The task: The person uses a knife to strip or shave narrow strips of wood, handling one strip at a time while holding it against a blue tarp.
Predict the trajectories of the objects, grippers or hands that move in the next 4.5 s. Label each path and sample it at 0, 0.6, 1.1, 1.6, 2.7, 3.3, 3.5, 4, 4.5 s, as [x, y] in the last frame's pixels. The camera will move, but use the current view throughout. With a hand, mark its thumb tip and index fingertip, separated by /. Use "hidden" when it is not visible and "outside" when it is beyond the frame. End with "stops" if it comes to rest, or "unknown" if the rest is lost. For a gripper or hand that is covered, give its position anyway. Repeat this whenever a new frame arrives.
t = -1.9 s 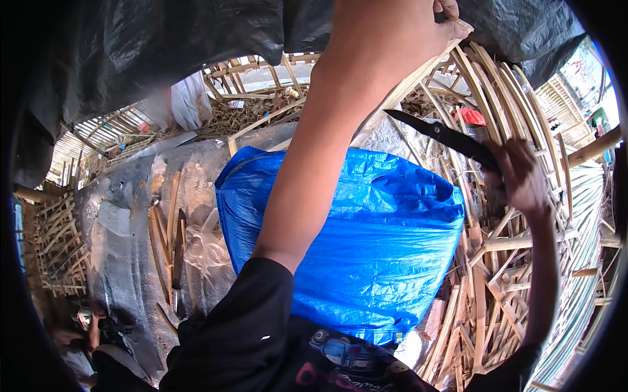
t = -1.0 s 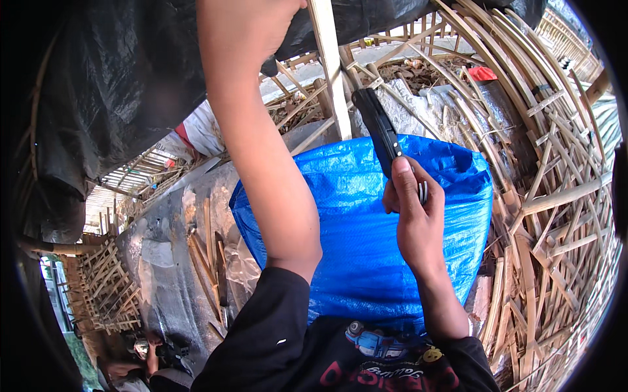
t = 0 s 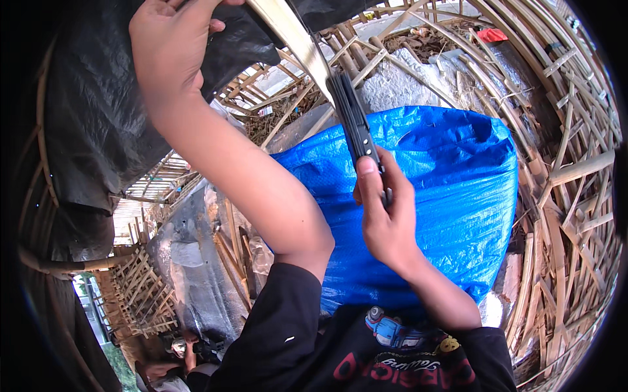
black folding knife: [347, 106] [362, 140] [344, 140] [330, 131] [353, 106] [353, 118] [349, 117] [348, 115] [358, 108]
long pale bamboo strip: [299, 44] [282, 51] [280, 51] [287, 54] [291, 36] [291, 32] [293, 32] [292, 25] [305, 18]
right hand: [362, 162]/[355, 157] [366, 162]/[369, 175] [349, 178]/[353, 176] [339, 180]/[345, 178] [371, 192]/[362, 169] [367, 175]/[353, 169] [370, 187]/[351, 173] [401, 169]/[336, 176] [411, 170]/[344, 177]

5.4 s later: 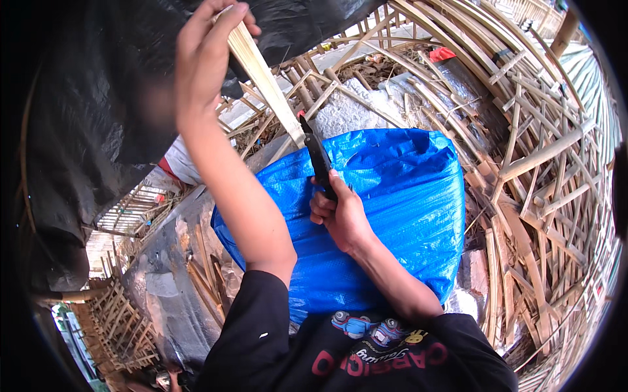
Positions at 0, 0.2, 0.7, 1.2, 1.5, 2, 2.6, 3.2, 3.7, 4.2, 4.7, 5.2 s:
black folding knife: [317, 155] [313, 157] [373, 124] [354, 74] [321, 110] [319, 109] [320, 113] [322, 115] [344, 91] [324, 114] [352, 94] [328, 102]
long pale bamboo strip: [267, 83] [261, 89] [250, 77] [252, 77] [257, 72] [267, 71] [260, 69] [267, 71] [266, 69] [268, 70] [274, 72] [264, 77]
left hand: [241, 5]/[247, 7] outside/[243, 12] [116, 26]/[136, 51] [118, 3]/[157, 29] outside/[154, 28] [118, 15]/[150, 40] [114, 22]/[143, 48] [128, 6]/[156, 35] outside/[161, 26] outside/[163, 32] outside/[167, 25] outside/[166, 32]
right hand: [334, 169]/[315, 183] [332, 169]/[312, 181] [389, 148]/[365, 155] [370, 118]/[347, 128] [336, 143]/[329, 161] [328, 143]/[331, 150] [325, 154]/[342, 147] [330, 149]/[333, 152] [354, 136]/[355, 144] [326, 151]/[340, 157] [347, 143]/[343, 151] [340, 133]/[357, 149]

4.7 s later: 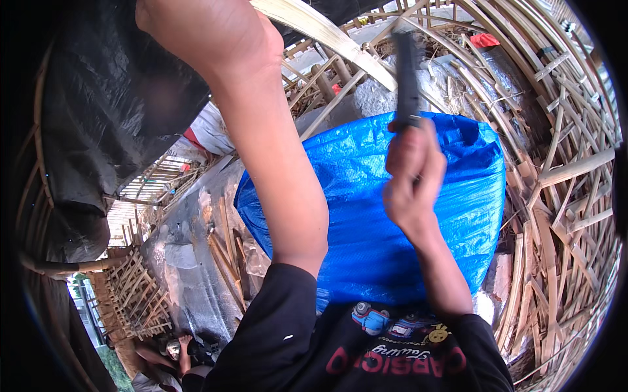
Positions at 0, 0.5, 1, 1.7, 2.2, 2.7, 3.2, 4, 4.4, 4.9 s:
black folding knife: [407, 71] [378, 76] [369, 88] [371, 92] [365, 84] [378, 97] [389, 95] [357, 97] [379, 99] [405, 67]
long pale bamboo strip: [324, 32] [311, 35] [301, 36] [308, 37] [326, 26] [327, 36] [331, 34] [322, 40] [319, 40] [312, 32]
right hand: [399, 125]/[392, 134] [391, 113]/[407, 133] [376, 125]/[389, 139] [377, 124]/[389, 137] [376, 129]/[389, 142] [382, 136]/[398, 149] [394, 128]/[402, 143] [374, 145]/[389, 152] [388, 132]/[399, 144] [425, 110]/[416, 137]

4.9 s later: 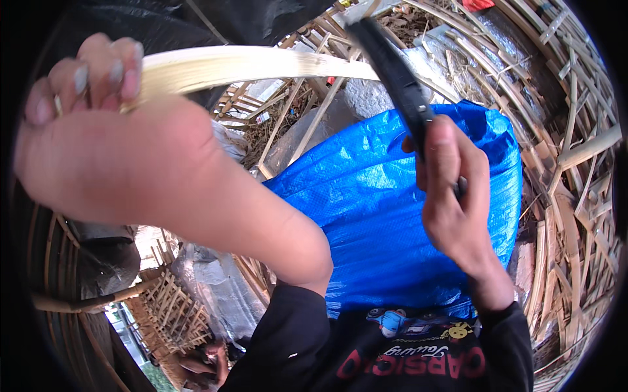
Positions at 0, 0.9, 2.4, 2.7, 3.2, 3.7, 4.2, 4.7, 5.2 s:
black folding knife: [388, 67] [388, 64] [383, 95] [308, 97] [368, 92] [369, 91] [373, 92] [378, 85] [384, 87]
long pale bamboo strip: [250, 63] [209, 91] [249, 58] [245, 62] [255, 62] [261, 58] [258, 63] [247, 55] [249, 58]
right hand: [420, 123]/[414, 152] [420, 106]/[422, 137] [396, 126]/[407, 145] [332, 146]/[355, 152] [374, 116]/[390, 136] [373, 114]/[384, 140] [377, 128]/[399, 138] [394, 112]/[407, 136] [396, 111]/[404, 134]

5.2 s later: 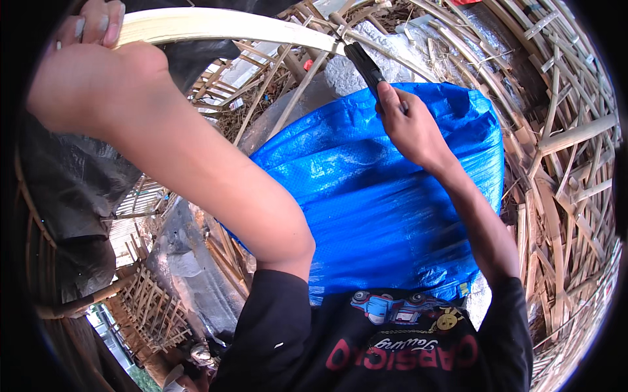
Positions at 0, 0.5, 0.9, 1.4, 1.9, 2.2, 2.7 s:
black folding knife: [366, 66] [360, 65] [371, 62] [358, 38] [362, 71] [363, 63] [365, 66]
long pale bamboo strip: [235, 24] [236, 27] [243, 21] [231, 33] [237, 34] [232, 17] outside
right hand: [378, 88]/[384, 113] [369, 95]/[394, 107] [382, 82]/[391, 105] [385, 68]/[376, 103] [375, 91]/[382, 109] [376, 83]/[385, 109] [385, 80]/[386, 109]

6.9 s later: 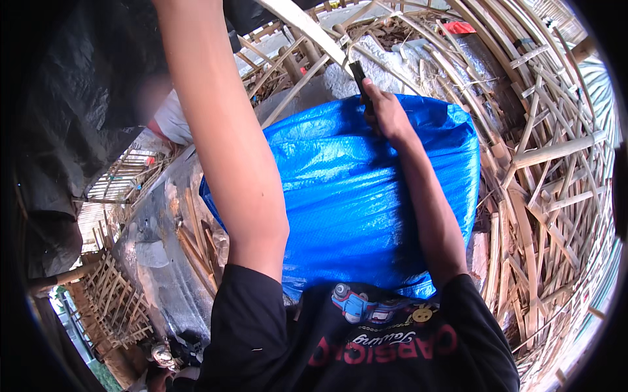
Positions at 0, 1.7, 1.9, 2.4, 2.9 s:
black folding knife: [360, 78] [364, 88] [361, 85] [337, 57] [387, 65]
long pale bamboo strip: hidden [277, 29] [274, 32] [263, 16] [225, 26]
right hand: [366, 79]/[365, 111] [364, 78]/[368, 109] [366, 80]/[370, 115] [346, 74]/[348, 99] [395, 68]/[383, 98]

